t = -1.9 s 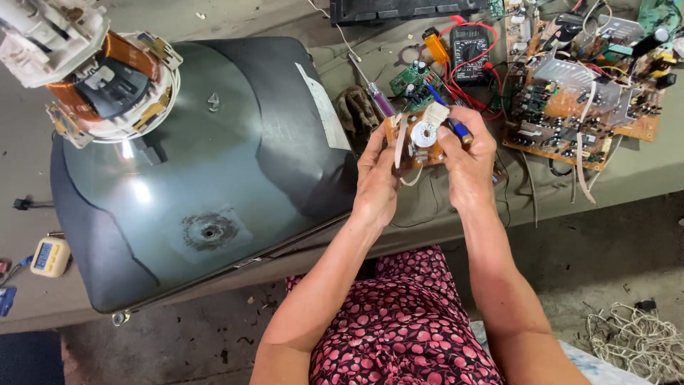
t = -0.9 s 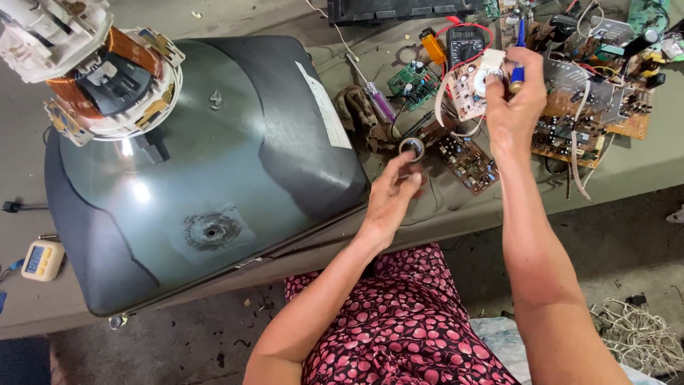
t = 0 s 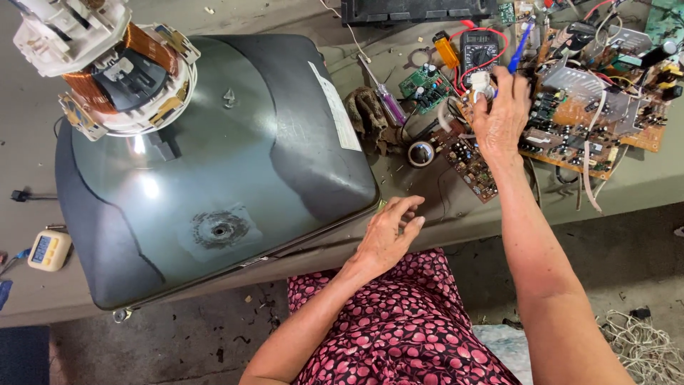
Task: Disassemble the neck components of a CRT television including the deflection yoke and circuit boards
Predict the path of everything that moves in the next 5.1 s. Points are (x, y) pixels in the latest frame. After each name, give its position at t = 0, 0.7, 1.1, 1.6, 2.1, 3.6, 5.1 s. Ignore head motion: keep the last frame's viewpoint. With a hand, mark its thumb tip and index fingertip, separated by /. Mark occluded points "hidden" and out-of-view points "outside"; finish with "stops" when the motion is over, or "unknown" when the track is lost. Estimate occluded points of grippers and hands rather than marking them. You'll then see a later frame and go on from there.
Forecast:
blue screwdriver: (517, 56) (396, 105) (321, 119) (252, 122) (243, 107) (73, 122) (6, 138)
left hand: (420, 219)/(423, 201) (320, 222)/(325, 218) (130, 194)/(129, 191) (108, 136)/outside (62, 76)/outside (33, 77)/outside (40, 90)/outside
right hand: (485, 95)/(496, 71) (403, 134)/(400, 108) (337, 144)/(328, 121) (273, 146)/(264, 120) (266, 128)/(251, 103) (81, 146)/(60, 111) outside/(9, 144)

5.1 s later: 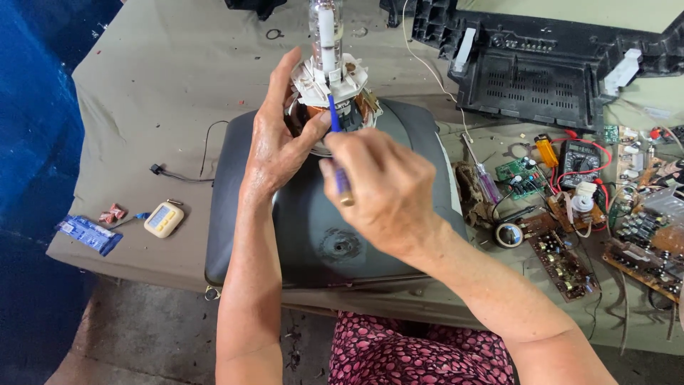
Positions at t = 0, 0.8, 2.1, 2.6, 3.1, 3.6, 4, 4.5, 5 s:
blue screwdriver: (337, 144) (419, 129) (403, 115) (417, 94) (442, 83) (422, 93) (417, 91) (483, 151) (460, 147)
left hand: (323, 115)/(297, 52) (317, 113)/(290, 57) (319, 108)/(286, 62) (321, 106)/(284, 59) (319, 106)/(283, 58) (323, 107)/(285, 58) (325, 110)/(289, 60) (333, 134)/(296, 62) (338, 157)/(304, 81)
right hand: (326, 154)/(334, 148) (418, 134)/(415, 121) (403, 122)/(399, 108) (422, 95)/(411, 88) (461, 75)/(439, 74) (428, 98)/(418, 88) (432, 90)/(418, 84) (486, 159)/(480, 145) (464, 162)/(466, 134)

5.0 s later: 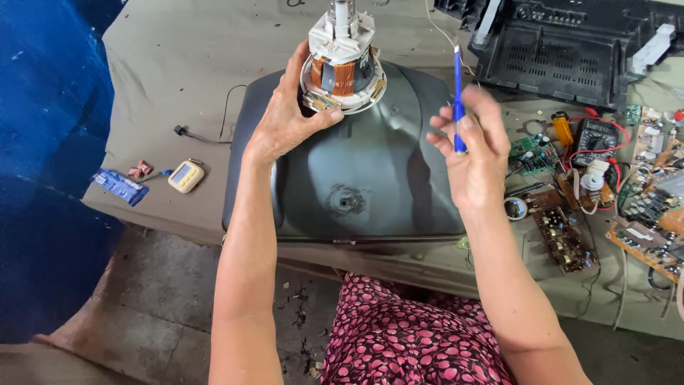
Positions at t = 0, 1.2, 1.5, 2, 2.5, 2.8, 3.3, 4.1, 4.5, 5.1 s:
blue screwdriver: (458, 107) (407, 29) (405, 24) (399, 22) (407, 25) (475, 70) (513, 168) (473, 123) stops
left hand: (342, 111)/(313, 37) (338, 124)/(309, 38) (338, 119)/(309, 35) (334, 121)/(299, 34) (331, 127)/(306, 49) (334, 125)/(307, 45) (341, 124)/(310, 37) (334, 127)/(308, 42) (332, 122)/(308, 43) (332, 119)/(306, 36)
right hand: (461, 120)/(465, 95) (397, 68)/(395, 50) (396, 63)/(395, 44) (392, 63)/(391, 42) (402, 56)/(398, 37) (475, 94)/(477, 84) (511, 179)/(523, 170) (342, 113)/(355, 28) (339, 110)/(351, 24) (337, 107)/(351, 27)

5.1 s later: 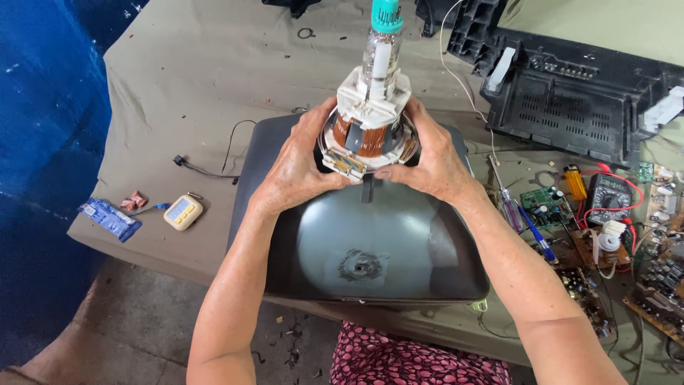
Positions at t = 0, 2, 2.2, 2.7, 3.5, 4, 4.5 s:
deflection yoke with copper coils: (369, 128) hidden (490, 117) (479, 224) (487, 281) (488, 255) (493, 257)

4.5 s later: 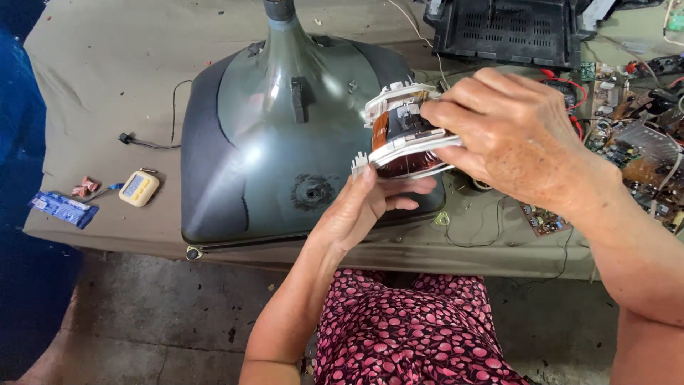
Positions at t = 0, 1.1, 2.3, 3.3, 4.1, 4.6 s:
deflection yoke with copper coils: (408, 133) (451, 144) (499, 164) (514, 208) (508, 210) (506, 193)
dirty brown rag: (447, 141) (447, 141) (447, 141) (447, 141) (448, 130) (470, 155)
left hand: (370, 168)/(417, 158) (429, 146)/(427, 110) (478, 155)/(481, 140) (504, 204)/(486, 193) (490, 203)/(489, 196) (491, 194)/(486, 182)
right hand: (432, 128)/(433, 111) (475, 117)/(507, 122) (522, 145)/(550, 149) (528, 191)/(529, 181) (476, 130)/(468, 133) unknown

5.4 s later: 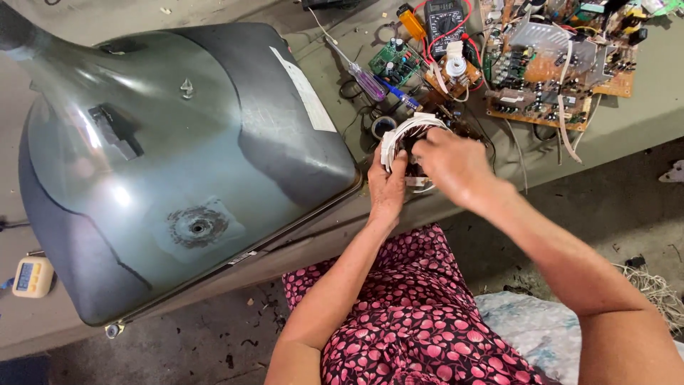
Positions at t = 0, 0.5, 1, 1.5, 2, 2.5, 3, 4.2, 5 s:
dirty brown rag: (419, 152) (429, 151) (415, 138) (428, 169) (424, 160) (427, 163) (426, 177) (436, 145) (413, 132)
left hand: (406, 152)/(395, 135) (401, 145)/(393, 134) (400, 137)/(381, 135) (407, 141)/(397, 130) (405, 125)/(403, 121) (404, 124)/(410, 112) (398, 123)/(406, 112) (392, 123)/(399, 114) (387, 121)/(396, 114)
right hand: (424, 159)/(423, 156) (430, 147)/(429, 135) (425, 136)/(424, 127) (425, 153)/(423, 147) (421, 150)/(424, 146) (422, 147)/(423, 141) (416, 158)/(409, 142) (424, 131)/(431, 125) (432, 137)/(427, 129)

